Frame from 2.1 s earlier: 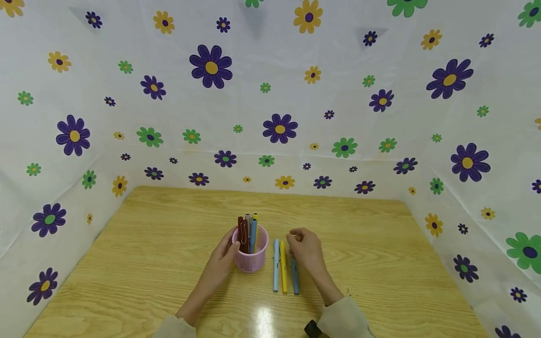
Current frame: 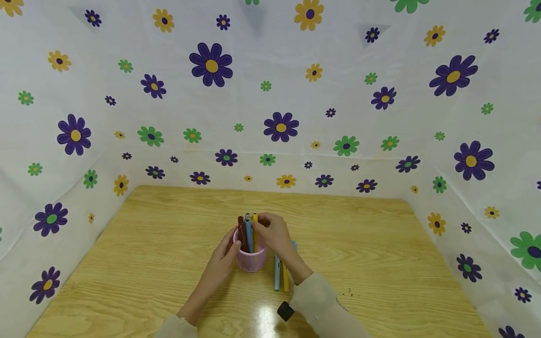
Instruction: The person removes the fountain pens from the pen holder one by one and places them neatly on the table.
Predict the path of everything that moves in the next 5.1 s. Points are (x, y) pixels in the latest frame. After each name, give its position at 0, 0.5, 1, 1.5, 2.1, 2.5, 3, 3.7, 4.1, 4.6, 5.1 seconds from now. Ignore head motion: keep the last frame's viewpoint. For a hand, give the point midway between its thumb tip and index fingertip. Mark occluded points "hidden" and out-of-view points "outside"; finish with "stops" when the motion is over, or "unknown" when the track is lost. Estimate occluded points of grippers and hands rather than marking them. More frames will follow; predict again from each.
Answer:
yellow fountain pen: (256, 235) (263, 229) (275, 220) (295, 214) (322, 215) (336, 220) (339, 226) (332, 239) (324, 246) (317, 255) (313, 261)
right hand: (254, 221) (265, 213) (281, 205) (305, 199) (330, 199) (342, 203) (343, 209) (334, 220) (326, 225) (319, 234) (314, 239)

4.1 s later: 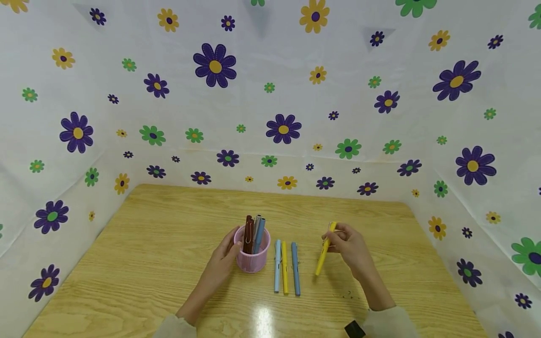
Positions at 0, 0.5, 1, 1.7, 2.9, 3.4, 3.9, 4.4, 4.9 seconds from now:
yellow fountain pen: (325, 249) (319, 257) (315, 263) (309, 268) (300, 249) (295, 243) stops
right hand: (327, 228) (320, 236) (314, 241) (307, 249) (305, 245) (298, 237) (282, 228) (266, 219) (258, 218)

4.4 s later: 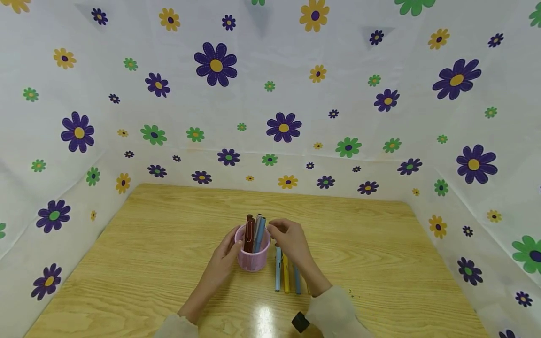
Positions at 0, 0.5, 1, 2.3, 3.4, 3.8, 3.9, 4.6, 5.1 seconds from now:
blue fountain pen: (260, 238) (259, 237) (262, 235) (296, 216) (335, 215) (344, 219) (344, 220) (347, 226) (343, 233)
right hand: (269, 224) (260, 223) (263, 220) (307, 201) (343, 199) (351, 201) (352, 202) (351, 209) (347, 214)

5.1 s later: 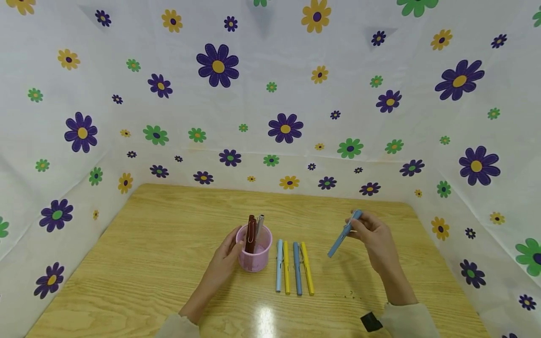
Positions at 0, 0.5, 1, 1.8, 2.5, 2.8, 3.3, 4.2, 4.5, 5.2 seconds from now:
blue fountain pen: (345, 234) (338, 244) (332, 257) (324, 268) (326, 275) (325, 277) (322, 278) (314, 271) stops
right hand: (348, 215) (341, 221) (330, 230) (321, 241) (318, 247) (317, 248) (316, 248) (315, 242) (309, 236) (290, 227)

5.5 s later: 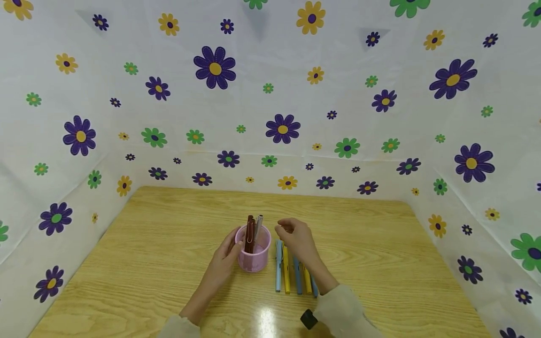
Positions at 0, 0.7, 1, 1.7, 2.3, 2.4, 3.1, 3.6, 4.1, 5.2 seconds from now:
gray fountain pen: (257, 234) (257, 234) (256, 234) (263, 227) (277, 219) (280, 217) (306, 215) (328, 221) (340, 229) (343, 246)
right hand: (278, 224) (260, 221) (257, 224) (266, 213) (285, 203) (289, 202) (315, 199) (334, 203) (346, 208) (345, 223)

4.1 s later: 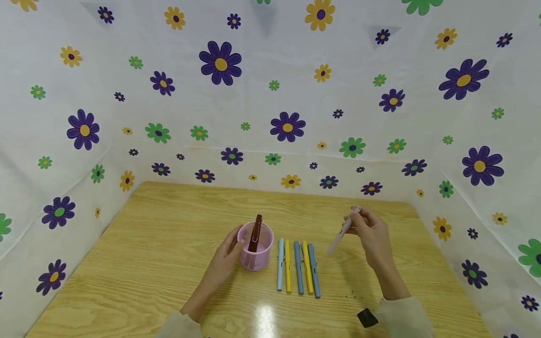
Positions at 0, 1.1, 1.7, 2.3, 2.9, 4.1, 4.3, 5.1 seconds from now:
gray fountain pen: (344, 230) (347, 247) (339, 256) (335, 266) (329, 272) stops
right hand: (350, 209) (348, 223) (339, 231) (332, 240) (325, 247) (323, 248) (323, 248) (303, 231)

